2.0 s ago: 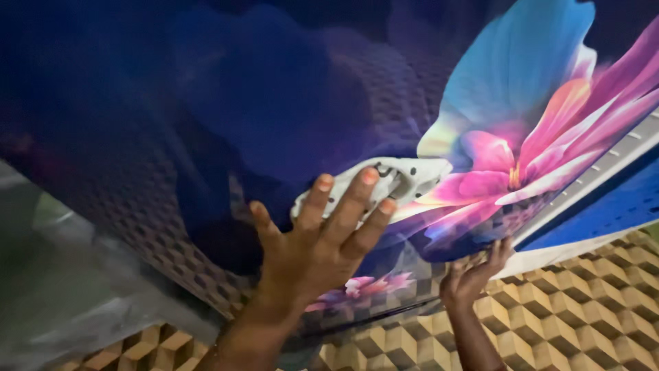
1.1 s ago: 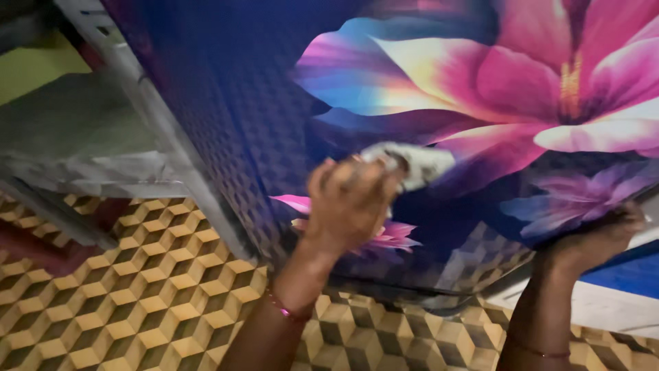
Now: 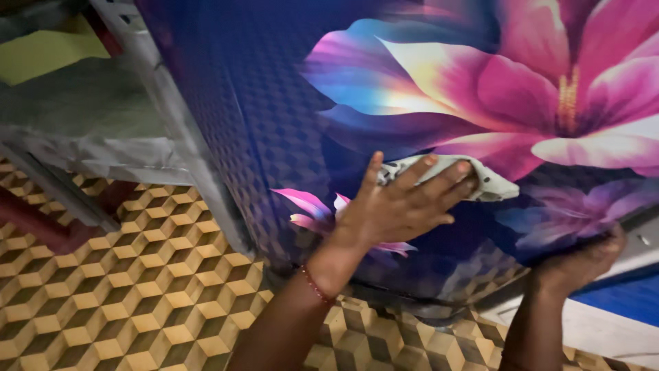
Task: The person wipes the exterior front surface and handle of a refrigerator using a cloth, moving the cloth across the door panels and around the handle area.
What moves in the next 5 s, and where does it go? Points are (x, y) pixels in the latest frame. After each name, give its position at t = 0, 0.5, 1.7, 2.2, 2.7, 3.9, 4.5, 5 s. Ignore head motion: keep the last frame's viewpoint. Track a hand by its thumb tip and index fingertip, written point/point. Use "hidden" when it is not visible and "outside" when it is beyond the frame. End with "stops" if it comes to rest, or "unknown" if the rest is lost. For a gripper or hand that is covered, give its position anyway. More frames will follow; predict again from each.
white spotted cloth: (453, 177) (260, 106) (353, 173) (401, 169) (614, 229) (391, 209) (521, 287) (480, 253)
left hand: (449, 215)/(465, 184) (313, 151)/(260, 101) (369, 249)/(352, 165) (310, 242)/(294, 160) (237, 193)/(216, 154) (231, 195)/(220, 154) (229, 181)/(228, 153) (217, 184)/(225, 152)
right hand: (611, 254)/(600, 220) (622, 259)/(600, 214) (394, 253)/(424, 230) (377, 192)/(378, 163) (573, 238)/outside (364, 223)/(372, 199) (518, 285)/(551, 290) (443, 246)/(498, 244)

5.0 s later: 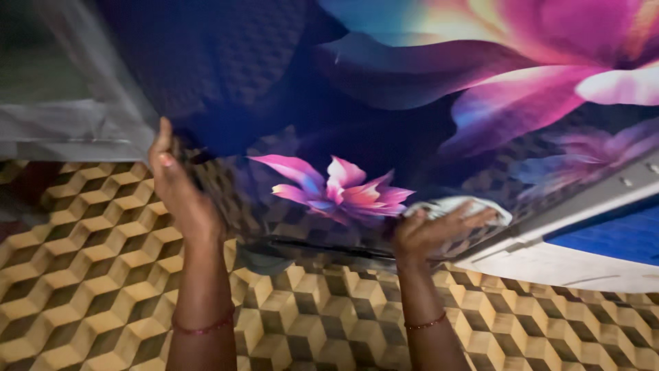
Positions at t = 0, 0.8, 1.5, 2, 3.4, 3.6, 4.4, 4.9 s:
white spotted cloth: (458, 210) (267, 228) (222, 110) (289, 232) (489, 231) (453, 254) (477, 229) (439, 257)
left hand: (163, 160)/(166, 121) (105, 184)/(176, 137) (50, 207)/(115, 150) (27, 214)/(117, 161) (279, 178)/(207, 139) (278, 184)/(210, 137) (247, 174)/(163, 144) (250, 179)/(175, 131)
right hand: (422, 207)/(476, 199) (281, 251)/(255, 237) (228, 157)/(194, 129) (311, 262)/(279, 244) (471, 236)/(513, 229) (451, 250)/(476, 255) (448, 229)/(493, 224) (435, 258)/(457, 259)

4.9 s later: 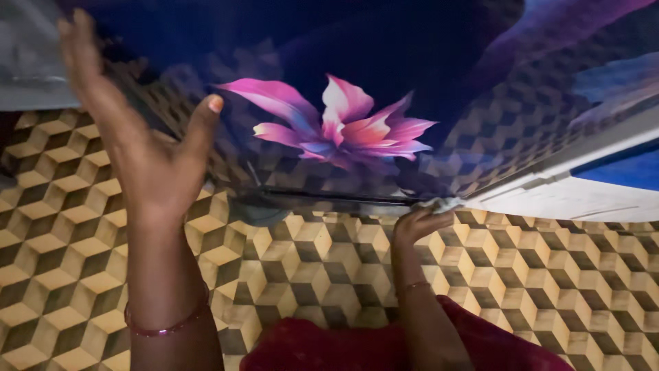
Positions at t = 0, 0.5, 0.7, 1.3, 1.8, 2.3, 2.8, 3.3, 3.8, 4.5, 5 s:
white spotted cloth: (437, 205) (272, 202) (268, 204) (346, 206) (338, 217) (283, 208) (349, 218) (276, 212) (270, 215) (399, 214) (455, 226)
dark refrigerator base drawer: (340, 199) (340, 199) (340, 199) (340, 199) (335, 214) (339, 217) (344, 214) (336, 231) (338, 225) (338, 218) (338, 219)
left hand: (212, 121)/(93, 53) (191, 124)/(91, 60) (178, 123)/(86, 66) (149, 111)/(75, 62) (165, 110)/(49, 53) (171, 122)/(90, 63) (163, 129)/(121, 88) (153, 130)/(144, 120) (219, 212)/(229, 203) (227, 234)/(220, 190) (222, 247)/(215, 200)
right hand: (432, 207)/(456, 207) (283, 214)/(274, 194) (284, 217)/(271, 196) (353, 221)/(355, 193) (342, 238)/(341, 216) (288, 237)/(273, 222) (361, 238)/(354, 229) (300, 241)/(282, 227) (278, 245)/(265, 221) (413, 242)/(405, 216) (466, 239)/(464, 239)

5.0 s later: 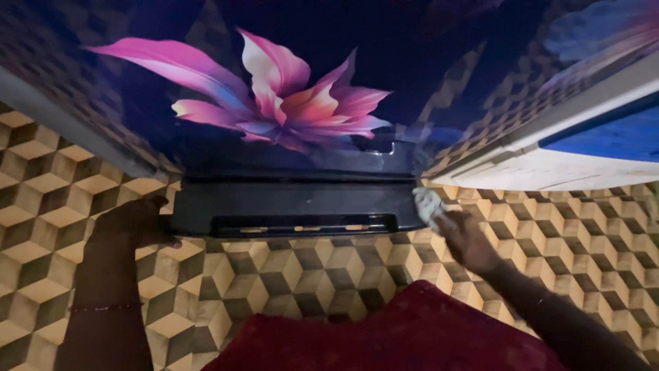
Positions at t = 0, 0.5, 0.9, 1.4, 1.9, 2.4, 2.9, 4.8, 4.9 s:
white spotted cloth: (429, 207) (442, 185) (417, 197) (383, 216) (225, 174) (243, 203) (339, 204) hidden hidden
dark refrigerator base drawer: (303, 209) (303, 192) (300, 198) stops
left hand: (178, 248)/(166, 196) (181, 201)/(152, 176) (191, 215)/(155, 172) (193, 195)/(128, 171) (156, 198)/(147, 174) (155, 182)/(147, 172) (79, 160)/(73, 148) unknown
right hand: (441, 220)/(439, 219) (447, 196)/(443, 198) (427, 222)/(414, 210) (399, 240)/(382, 225) (259, 193)/(233, 171) (217, 226)/(191, 216) (327, 216)/(303, 208) outside unknown

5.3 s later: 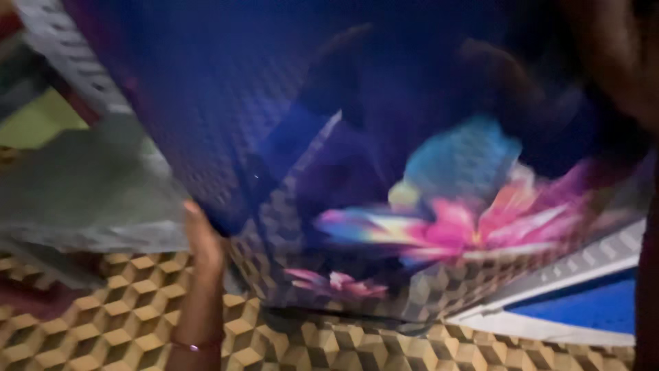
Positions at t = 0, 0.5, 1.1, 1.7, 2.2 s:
left hand: (187, 206)/(202, 191) (194, 221)/(214, 214) outside outside outside

